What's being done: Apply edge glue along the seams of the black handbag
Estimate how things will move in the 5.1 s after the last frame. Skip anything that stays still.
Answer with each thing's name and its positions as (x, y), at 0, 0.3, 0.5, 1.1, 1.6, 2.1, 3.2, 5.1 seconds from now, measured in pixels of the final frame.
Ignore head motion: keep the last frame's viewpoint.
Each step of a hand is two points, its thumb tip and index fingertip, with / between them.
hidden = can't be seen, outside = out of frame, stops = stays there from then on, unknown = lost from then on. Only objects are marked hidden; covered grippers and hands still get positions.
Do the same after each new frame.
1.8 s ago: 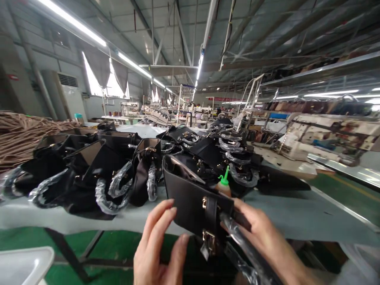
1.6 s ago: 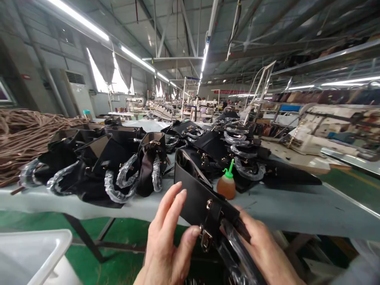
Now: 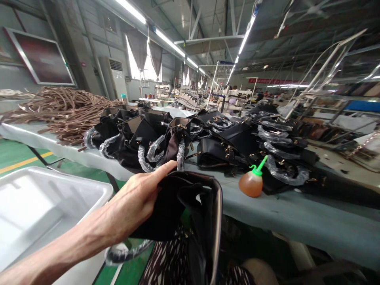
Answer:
black leather handbag: (181, 214) (187, 229) (202, 229) (215, 239) (212, 239) (207, 252) (215, 226) (218, 243)
left hand: (152, 187)/(172, 162) (171, 192)/(202, 165) (186, 197)/(215, 173) (207, 201)/(234, 190) (194, 240)/(200, 237) (244, 283)/(234, 234) (171, 197)/(167, 203) unknown

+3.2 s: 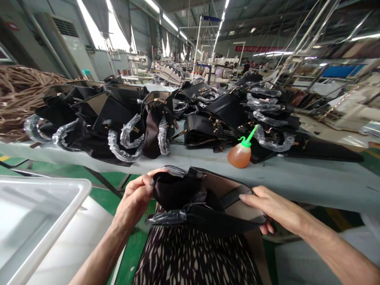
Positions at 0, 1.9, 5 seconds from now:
black leather handbag: (205, 204) (209, 218) (179, 222)
right hand: (240, 194)/(250, 208) (251, 204)/(261, 223) (236, 222)/(229, 226)

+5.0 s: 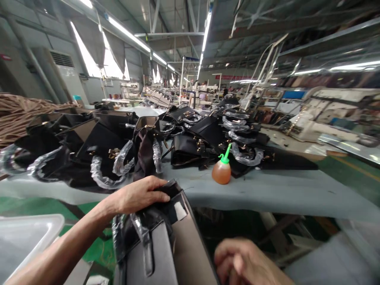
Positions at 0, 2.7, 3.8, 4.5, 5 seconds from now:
black leather handbag: (160, 249) (157, 274) outside (157, 259) (158, 265)
amber glue bottle with green nozzle: (222, 171) (259, 199) hidden (251, 223) (250, 224)
left hand: (171, 199)/(173, 202) (186, 222)/(186, 225) (184, 225)/(180, 224) (184, 226)/(184, 231) (184, 225)/(183, 228)
right hand: (218, 242)/(214, 249) (259, 203)/(257, 179) unknown

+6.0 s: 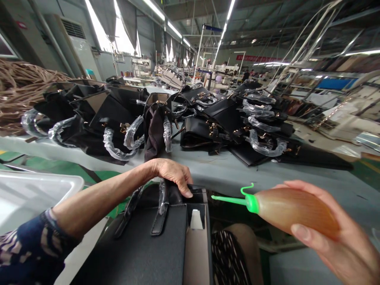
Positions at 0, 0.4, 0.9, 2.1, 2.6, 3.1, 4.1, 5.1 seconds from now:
amber glue bottle with green nozzle: (291, 211) (279, 207) (275, 204) (274, 211) (267, 208) (263, 203) (261, 205) (259, 212)
right hand: (285, 215)/(285, 187) (272, 213)/(275, 184) (268, 211)/(272, 182) (265, 217)/(266, 188) (261, 217)/(263, 188) (256, 211)/(258, 182) (257, 209)/(256, 185) (253, 218)/(252, 191)

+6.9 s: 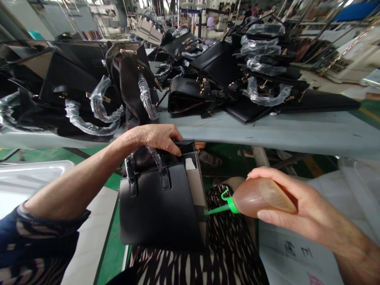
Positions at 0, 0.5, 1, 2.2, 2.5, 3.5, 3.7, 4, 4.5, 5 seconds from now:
black leather handbag: (163, 198) (170, 208) (214, 207) (224, 119) (224, 119) (229, 122) (231, 122) (234, 120) (251, 106) (256, 83)
amber glue bottle with green nozzle: (261, 199) (287, 206) hidden (369, 160) (361, 160) (355, 168) (354, 172) (351, 178) (362, 175) (339, 162)
left hand: (180, 155)/(176, 156) (186, 161)/(182, 164) (241, 123)/(227, 131) (261, 68)/(249, 76) (259, 71)/(247, 78) (258, 75)/(246, 79) (257, 77)/(244, 81) (254, 74)/(241, 82) (287, 27)/(241, 60) (257, 87)/(273, 69)
right hand: (256, 209)/(248, 179) (298, 211)/(276, 181) unknown

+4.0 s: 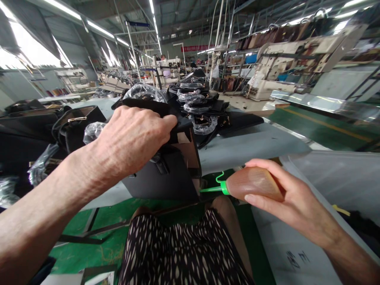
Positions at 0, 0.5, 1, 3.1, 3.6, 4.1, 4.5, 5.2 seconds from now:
black leather handbag: (163, 162) (160, 156) (154, 144) hidden hidden (160, 188) stops
amber glue bottle with green nozzle: (252, 184) (253, 181) (249, 171) (247, 181) (246, 184) (246, 193) (246, 201) (245, 217)
left hand: (163, 131)/(163, 133) (149, 120)/(150, 126) (153, 147)/(165, 132) unknown
right hand: (247, 191)/(246, 167) (249, 187)/(249, 163) (246, 172)/(251, 156) (242, 183)/(248, 167) (241, 184)/(247, 169) (242, 194)/(246, 177) (242, 203)/(245, 183) (241, 220)/(241, 194)

